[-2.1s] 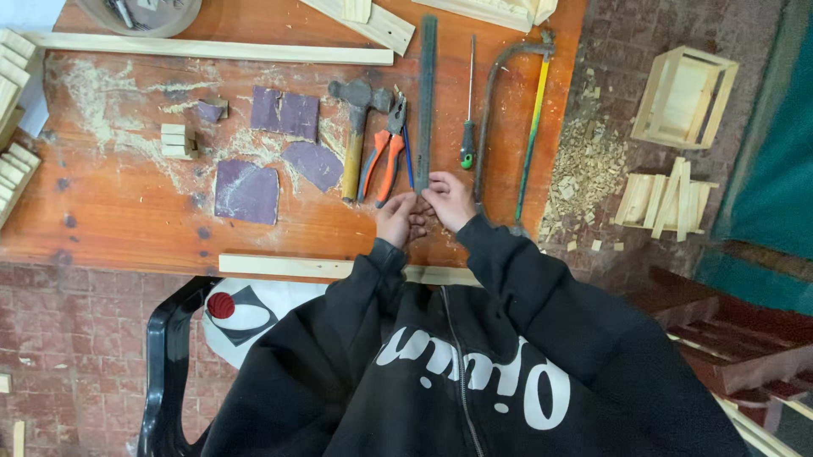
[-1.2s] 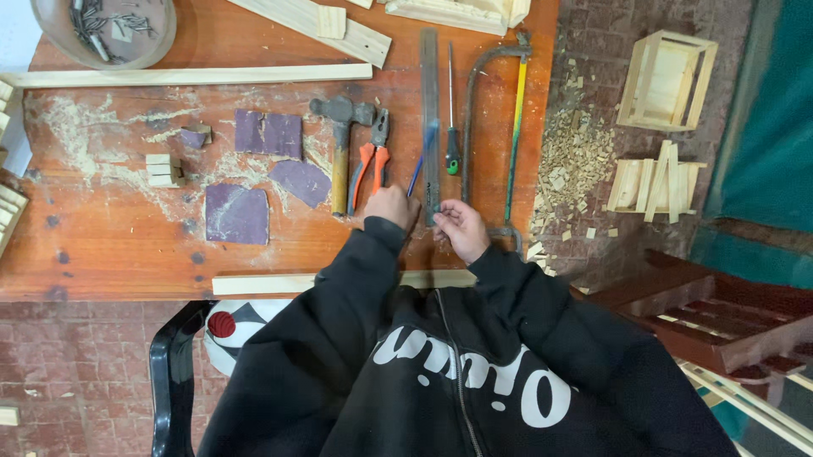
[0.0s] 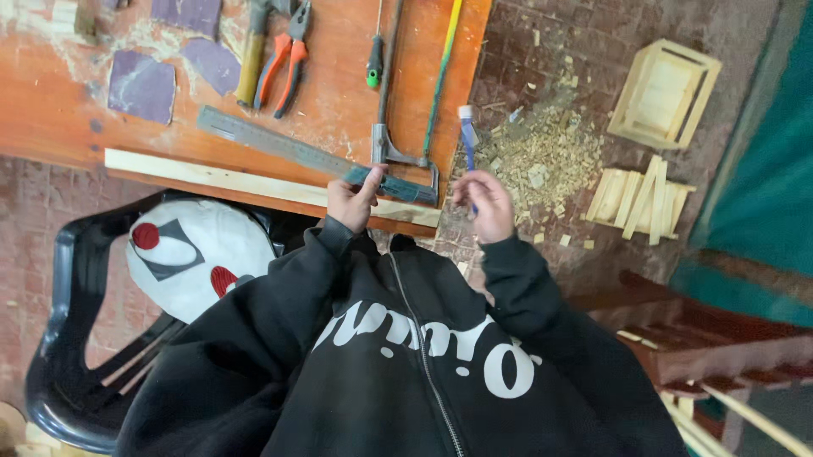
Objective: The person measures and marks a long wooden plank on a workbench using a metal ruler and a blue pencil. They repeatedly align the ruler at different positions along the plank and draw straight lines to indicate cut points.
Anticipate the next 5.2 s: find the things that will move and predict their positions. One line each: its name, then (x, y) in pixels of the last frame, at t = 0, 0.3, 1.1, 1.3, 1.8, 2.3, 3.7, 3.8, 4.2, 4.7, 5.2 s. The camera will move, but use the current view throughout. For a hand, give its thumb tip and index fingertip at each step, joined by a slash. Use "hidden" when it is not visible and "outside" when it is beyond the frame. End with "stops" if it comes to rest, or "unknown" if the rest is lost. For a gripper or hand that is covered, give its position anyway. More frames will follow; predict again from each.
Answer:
translucent teal ruler: (315, 156) (302, 143) (255, 189) (268, 207) (315, 229) (338, 215) (376, 208) stops
blue pencil: (469, 159) (492, 176) (411, 231) (409, 223) (475, 199) (462, 230) (478, 221) stops
left hand: (378, 171)/(383, 172) (371, 170)/(376, 177) (316, 196)/(320, 190) (330, 213)/(333, 208) (380, 235)/(380, 230) (393, 227)/(396, 222) (409, 236)/(416, 220) (406, 234)/(414, 220) (403, 233)/(410, 219) (415, 245)/(429, 230) (416, 244)/(432, 224)
right hand: (472, 183)/(463, 176) (453, 209)/(469, 178) (390, 209)/(392, 227) (393, 218)/(392, 214) (464, 236)/(460, 218) (429, 236)/(450, 244) (453, 226)/(464, 225) (452, 228)/(462, 226) (450, 226)/(457, 225) stops

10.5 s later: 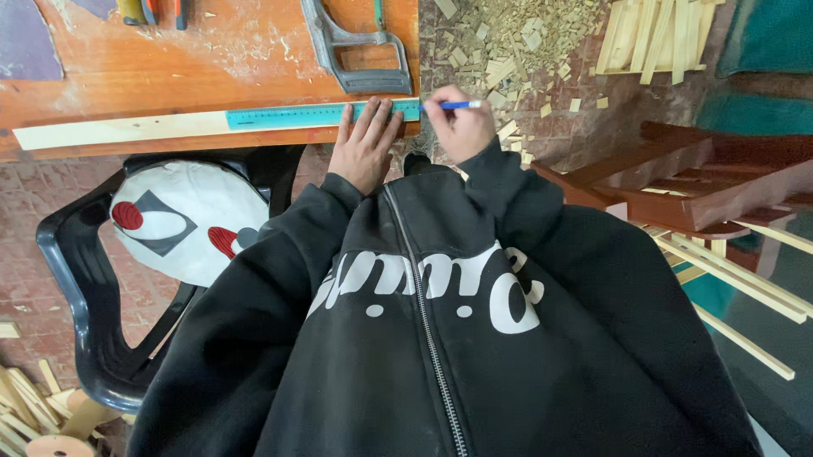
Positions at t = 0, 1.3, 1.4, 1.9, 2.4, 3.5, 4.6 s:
translucent teal ruler: (324, 116) (324, 119) (324, 119) (324, 119) (321, 118) (313, 124) (367, 102)
blue pencil: (457, 105) (450, 104) (448, 104) (441, 101) (441, 99) (382, 108) (487, 139)
left hand: (388, 145)/(402, 113) (386, 158)/(400, 117) (387, 158)/(401, 116) (386, 159)/(400, 117) (391, 147)/(399, 115) (388, 158)/(393, 130) (349, 110)/(357, 90)
right hand: (426, 99)/(430, 102) (428, 105)/(426, 104) (428, 104)/(427, 103) (418, 96)/(434, 111) (427, 69)/(421, 45) (357, 100)/(352, 86) (452, 135)/(460, 125)

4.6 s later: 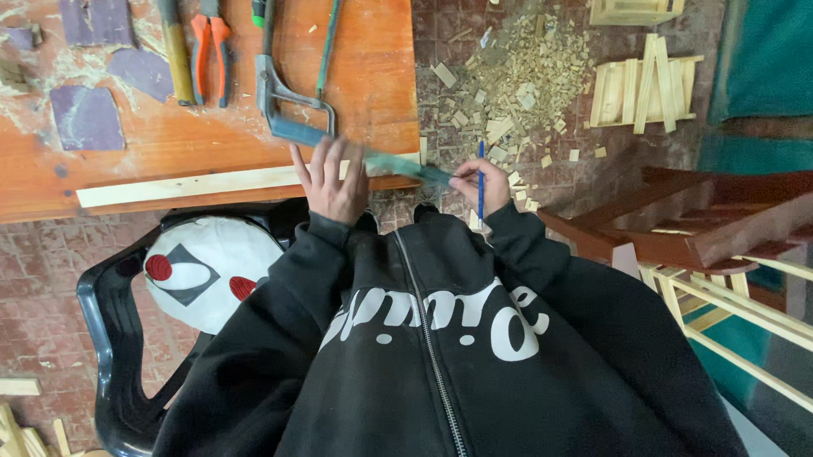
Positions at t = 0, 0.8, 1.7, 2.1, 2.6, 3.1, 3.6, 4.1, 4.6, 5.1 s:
translucent teal ruler: (375, 157) (387, 111) (404, 115) stops
blue pencil: (481, 184) (469, 182) (459, 158) (459, 159) (459, 161) (451, 184) (457, 157) (451, 146) (444, 129) (447, 116)
left hand: (357, 163)/(364, 146) (417, 193)/(400, 144) (419, 199)/(412, 151) stops
right hand: (450, 182)/(456, 173) (462, 159)/(442, 153) (433, 154)/(432, 150) (432, 156)/(432, 151) (430, 157)/(431, 152) (423, 169)/(423, 170) (429, 163)/(429, 165) (427, 158)/(426, 159) (424, 149)/(425, 152) (425, 134)/(423, 136)

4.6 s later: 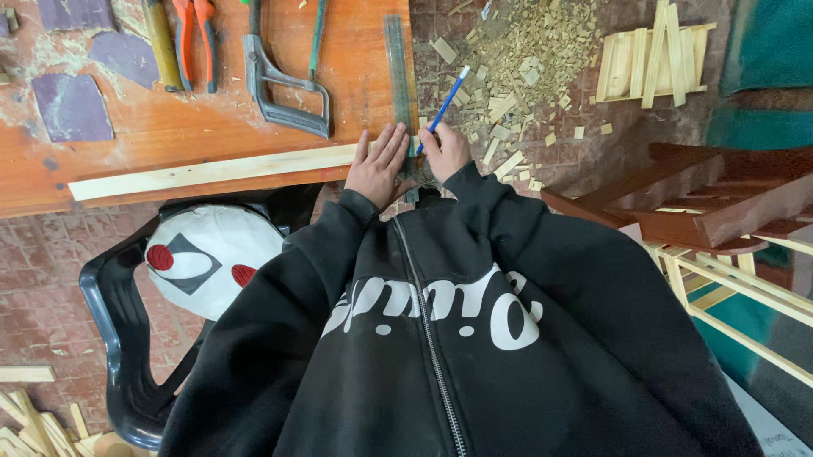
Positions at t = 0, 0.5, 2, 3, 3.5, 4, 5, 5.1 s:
translucent teal ruler: (400, 100) (401, 100) (398, 142) (440, 151) stops
blue pencil: (443, 109) (445, 95) (454, 181) (434, 169) (433, 167) (432, 166) (434, 164) (451, 156)
left hand: (415, 186)/(410, 135) (417, 185)/(410, 135) (416, 180)/(413, 152) (401, 185)/(400, 159) stops
right hand: (423, 132)/(423, 134) (423, 116)/(421, 117) (446, 178)/(444, 163) (426, 160)/(423, 152) (423, 159)/(421, 151) (424, 158)/(419, 150) (417, 157)/(417, 142) (428, 143)/(424, 129)

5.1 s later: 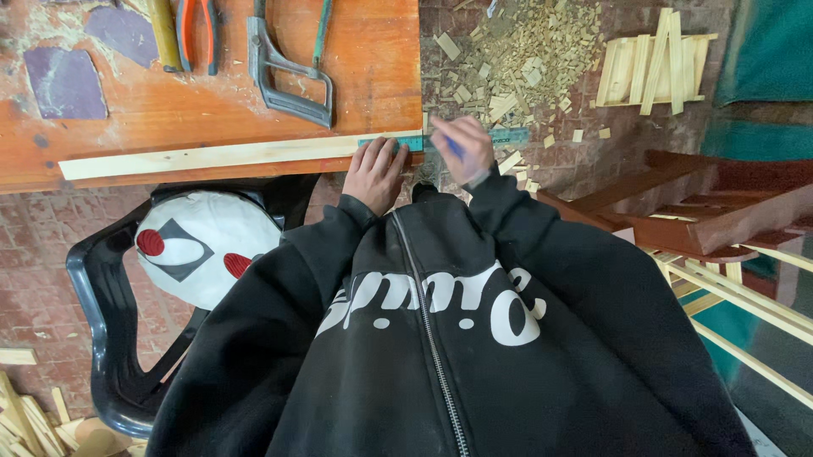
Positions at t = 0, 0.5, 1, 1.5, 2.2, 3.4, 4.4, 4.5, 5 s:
translucent teal ruler: (442, 141) (442, 141) (443, 142) (442, 141) (443, 141) (408, 122) stops
blue pencil: (455, 150) (457, 130) (454, 132) (438, 137) (470, 141) (438, 150) (459, 137) stops
left hand: (401, 177)/(407, 147) (400, 177)/(405, 147) (402, 173)/(407, 146) (400, 172)/(406, 147) (403, 175)/(407, 146) (432, 158)/(406, 109) (414, 174)/(401, 104) stops
right hand: (433, 136)/(429, 121) (427, 127)/(427, 130) (424, 128)/(426, 132) (411, 127)/(421, 136) (449, 118)/(450, 118) (419, 137)/(425, 132) (425, 137)/(427, 130) stops

